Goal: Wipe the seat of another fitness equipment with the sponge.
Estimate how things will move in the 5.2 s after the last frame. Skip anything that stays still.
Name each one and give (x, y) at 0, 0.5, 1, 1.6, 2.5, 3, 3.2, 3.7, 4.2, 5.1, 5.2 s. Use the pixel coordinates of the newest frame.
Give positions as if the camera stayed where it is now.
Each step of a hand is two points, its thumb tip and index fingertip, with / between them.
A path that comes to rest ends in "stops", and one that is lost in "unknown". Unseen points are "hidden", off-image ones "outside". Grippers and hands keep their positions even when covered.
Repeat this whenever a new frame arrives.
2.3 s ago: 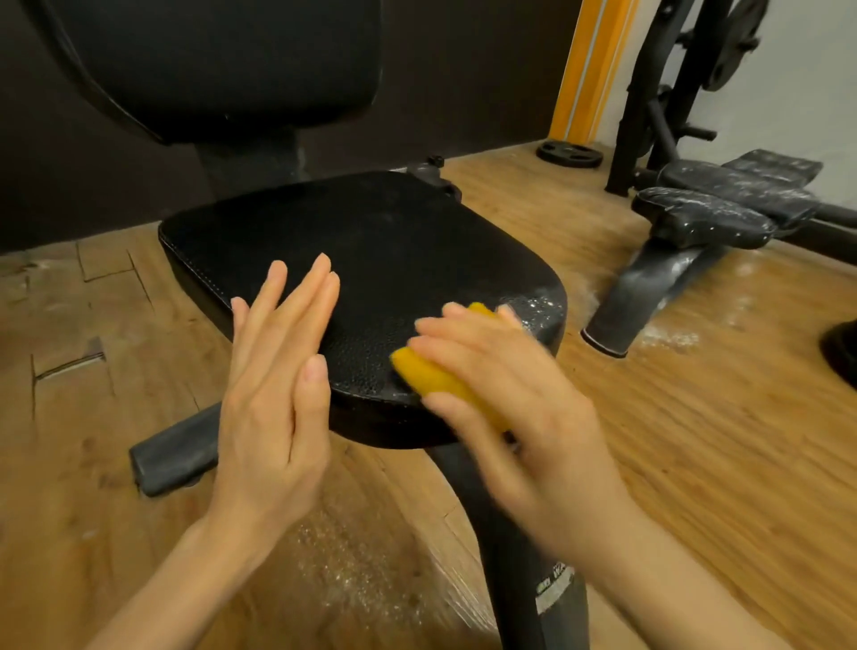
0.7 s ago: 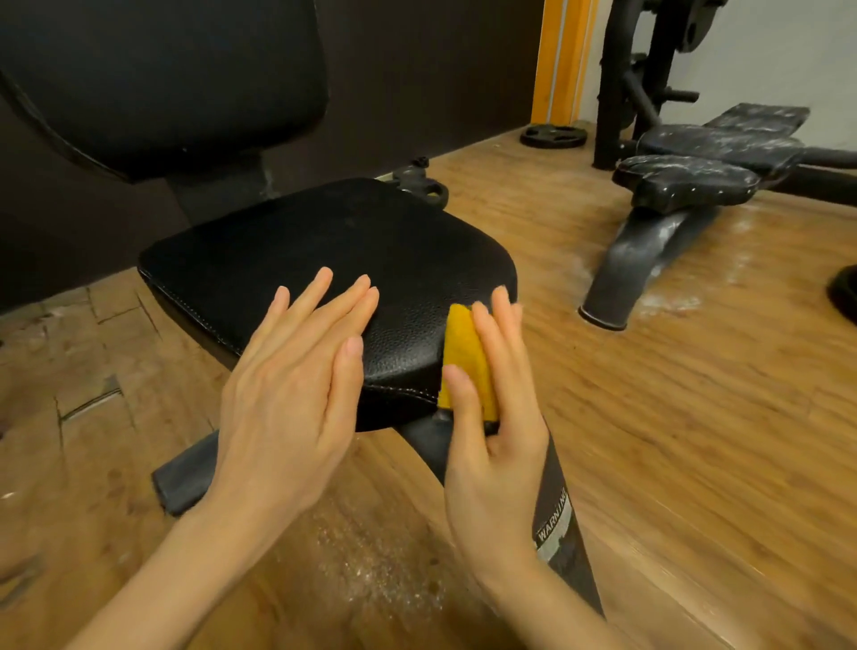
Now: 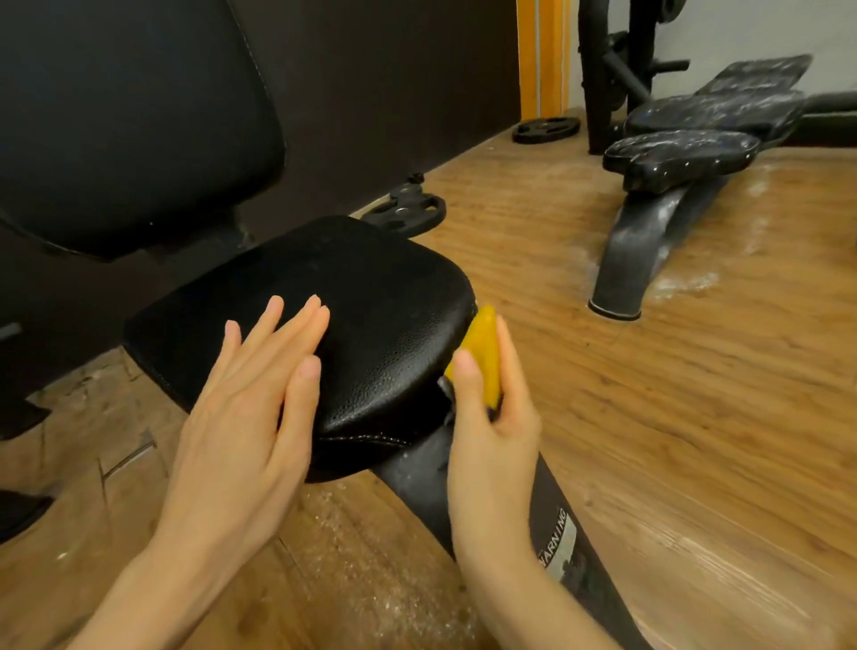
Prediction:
yellow sponge: (478, 354) (482, 348) (491, 302) (508, 296) (495, 326) (405, 409) (453, 326) (463, 362) (394, 365) (799, 48) hidden
left hand: (309, 351)/(327, 298) (405, 321)/(405, 274) (407, 317)/(409, 273) (433, 311)/(430, 263) (436, 310)/(426, 266) (315, 342)/(330, 294) (285, 364)/(302, 313) (222, 387)/(244, 333) (230, 390)/(247, 349) outside/(325, 16) outside
right hand: (465, 346)/(494, 301) (472, 351)/(486, 295) (482, 289)/(476, 255) (487, 282)/(483, 252) (477, 321)/(479, 271) (386, 423)/(360, 364) (434, 321)/(426, 279) (442, 360)/(433, 319) (354, 375)/(357, 342) (688, 31)/(637, 129) unknown

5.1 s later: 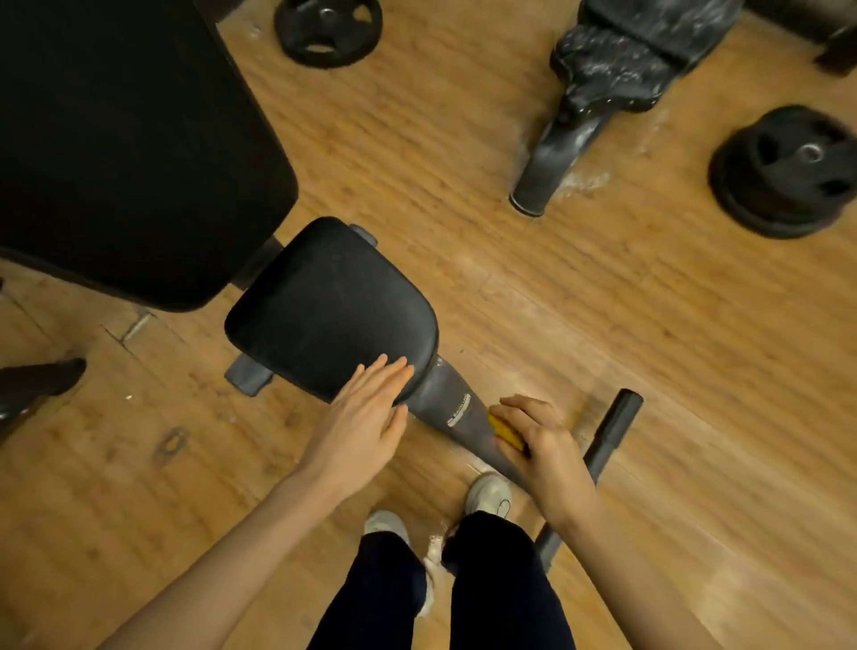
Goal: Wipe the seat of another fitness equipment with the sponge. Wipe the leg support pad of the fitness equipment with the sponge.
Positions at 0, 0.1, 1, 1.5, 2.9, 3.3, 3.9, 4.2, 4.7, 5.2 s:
yellow sponge: (508, 432) (541, 441) (772, 405) (766, 255) outside outside (622, 45) (603, 78) (603, 85) (578, 100)
left hand: (407, 397)/(413, 351) (418, 398)/(425, 351) (443, 369)/(436, 329) (466, 262)/(456, 257) outside outside (582, 14)/(594, 18) (580, 52)/(594, 51) (577, 70)/(597, 59) (575, 74)/(594, 62)
right hand: (491, 436)/(490, 414) (525, 451)/(522, 421) (747, 408)/(746, 372) (745, 256)/(745, 238) outside outside (612, 36)/(622, 39) (594, 71)/(602, 70) (597, 79)/(608, 78) (571, 99)/(582, 90)

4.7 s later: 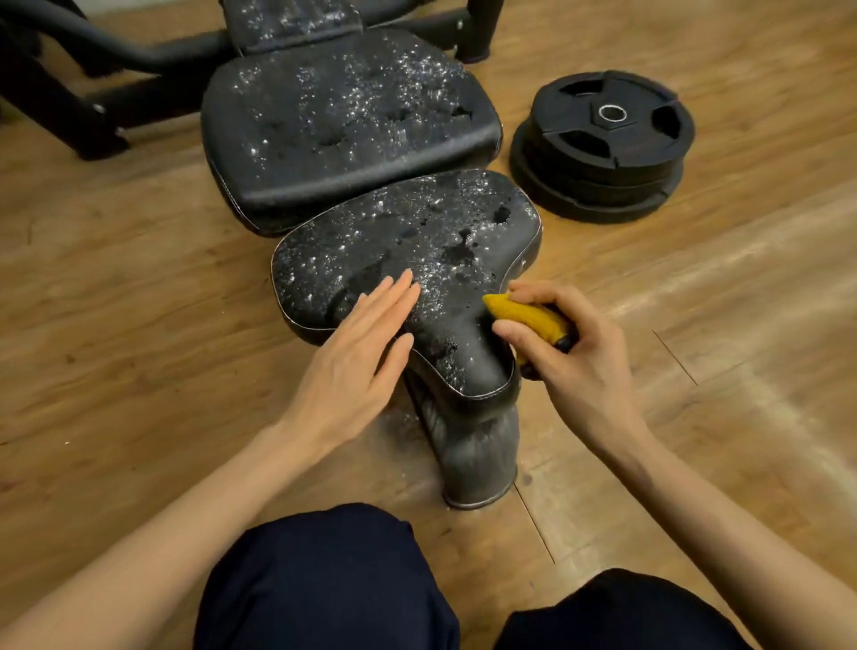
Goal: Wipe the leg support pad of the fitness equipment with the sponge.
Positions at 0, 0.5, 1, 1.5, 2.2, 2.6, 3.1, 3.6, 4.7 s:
yellow sponge: (529, 322) (509, 393) (499, 384) (475, 350) (468, 399) (450, 390) (444, 368) (471, 308) (491, 420)
left hand: (411, 334)/(417, 280) (412, 339)/(416, 286) (411, 337)/(414, 284) (411, 335)/(412, 284) (384, 329)/(378, 279) (384, 332)/(378, 280) (383, 331)/(379, 279) (384, 331)/(379, 280) (440, 362)/(448, 308)
right hand: (499, 323)/(511, 299) (491, 404)/(491, 367) (480, 400)/(476, 363) (457, 356)/(449, 328) (467, 419)/(453, 388) (447, 411)/(436, 383) (428, 374)/(419, 344) (447, 307)/(442, 286) (473, 423)/(501, 395)

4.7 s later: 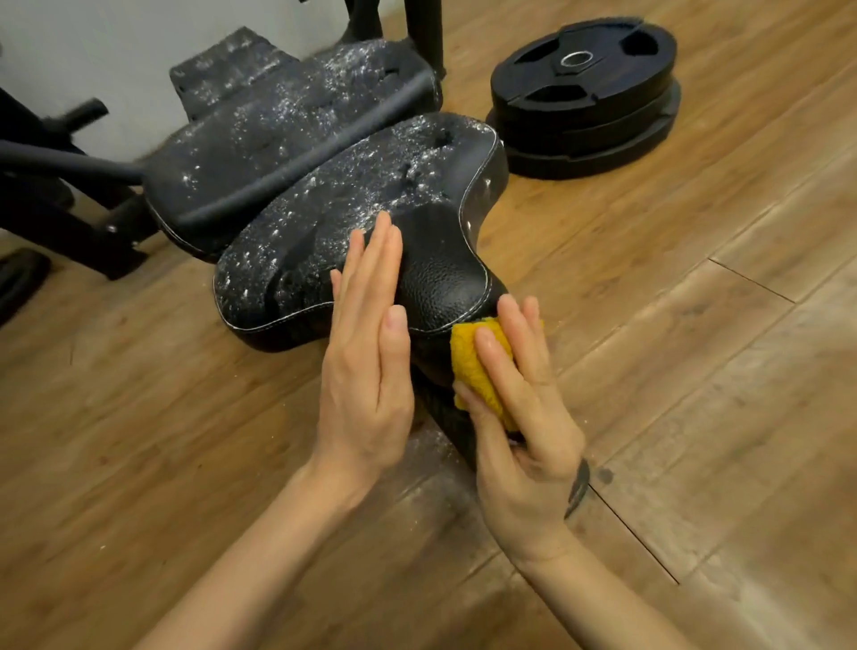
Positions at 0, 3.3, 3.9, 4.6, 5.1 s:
yellow sponge: (485, 369) (499, 178) (518, 148) (449, 201) (417, 165)
left hand: (387, 302)/(386, 237) (453, 212)/(460, 178) (450, 225)/(455, 171) (328, 250)/(303, 203) (331, 259)/(311, 215)
right hand: (466, 382)/(484, 327) (484, 170)/(490, 140) (506, 125)/(510, 106) (431, 201)/(417, 178) (391, 179)/(380, 161)

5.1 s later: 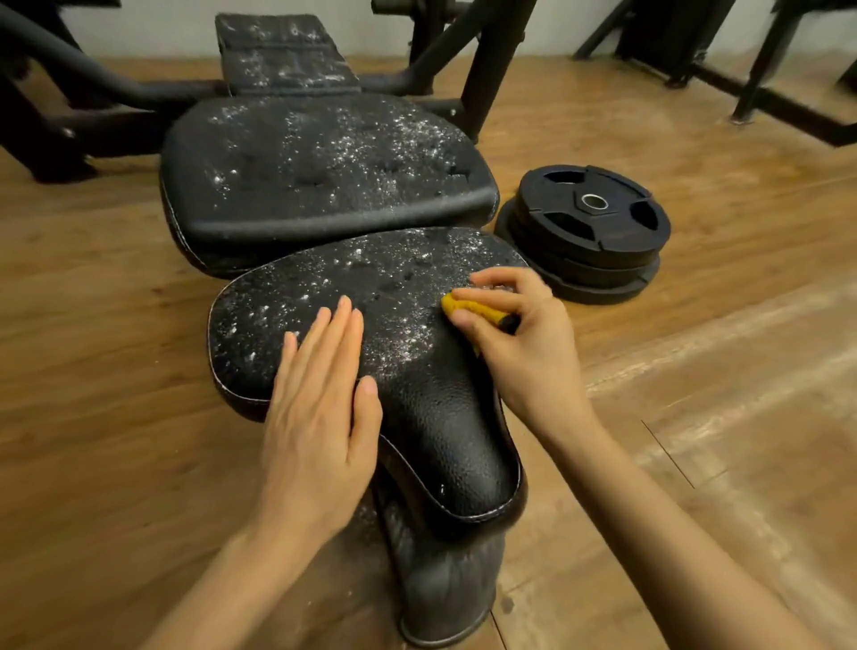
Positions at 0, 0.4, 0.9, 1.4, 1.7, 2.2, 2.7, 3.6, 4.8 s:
yellow sponge: (478, 312) (471, 324) (449, 307) (414, 322) (383, 337) (381, 319) (407, 373) (384, 421) (395, 473)
left hand: (365, 372)/(355, 308) (367, 372)/(354, 310) (367, 374)/(350, 304) (287, 373)/(266, 311) (289, 373)/(265, 311) (288, 377)/(266, 312) (288, 377)/(265, 311) (277, 378)/(263, 313) (256, 381)/(241, 320)
right hand: (447, 310)/(446, 294) (436, 326)/(433, 299) (422, 312)/(420, 285) (400, 337)/(388, 305) (372, 346)/(353, 315) (371, 327)/(366, 309) (402, 395)/(390, 369) (385, 475)/(361, 440) (375, 545)/(391, 501)

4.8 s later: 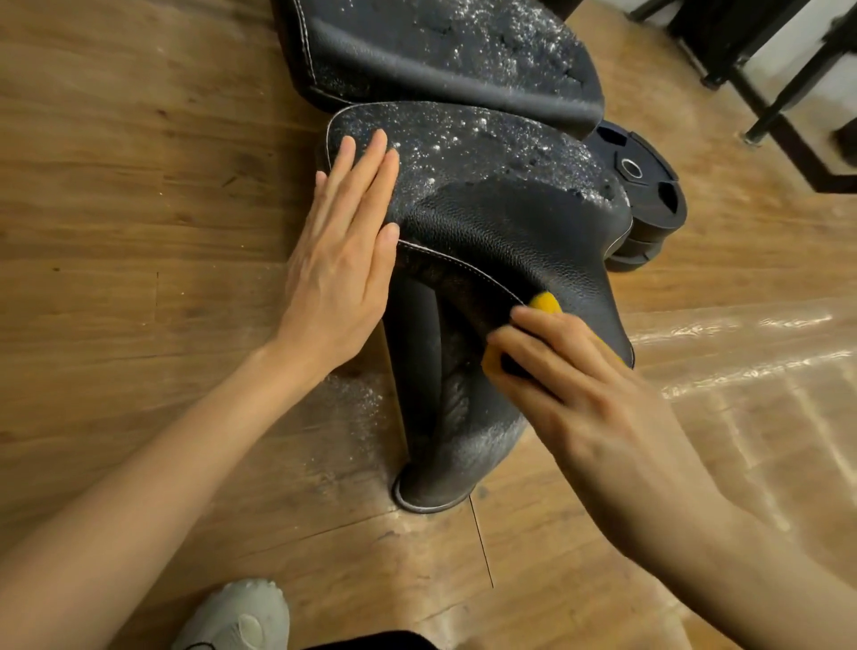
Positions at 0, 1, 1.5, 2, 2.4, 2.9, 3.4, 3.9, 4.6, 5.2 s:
yellow sponge: (533, 328) (492, 304) (452, 279) (383, 212) (374, 191) (415, 152) (461, 199) (505, 204) (542, 199) (590, 165)
left hand: (385, 216)/(384, 146) (369, 219)/(368, 150) (368, 219)/(369, 149) (340, 209)/(329, 148) (342, 205)/(329, 148) (368, 185)/(357, 118) (372, 189)/(363, 124) (453, 158)/(445, 115) (467, 163)/(450, 115) (554, 166)/(540, 126)
right hand: (515, 381)/(506, 357) (493, 324)/(501, 326) (443, 284)/(454, 293) (386, 236)/(371, 194) (375, 205)/(355, 164) (409, 177)/(402, 139) (462, 215)/(442, 175) (490, 227)/(474, 177) (527, 215)/(514, 171) (578, 178)/(578, 134)

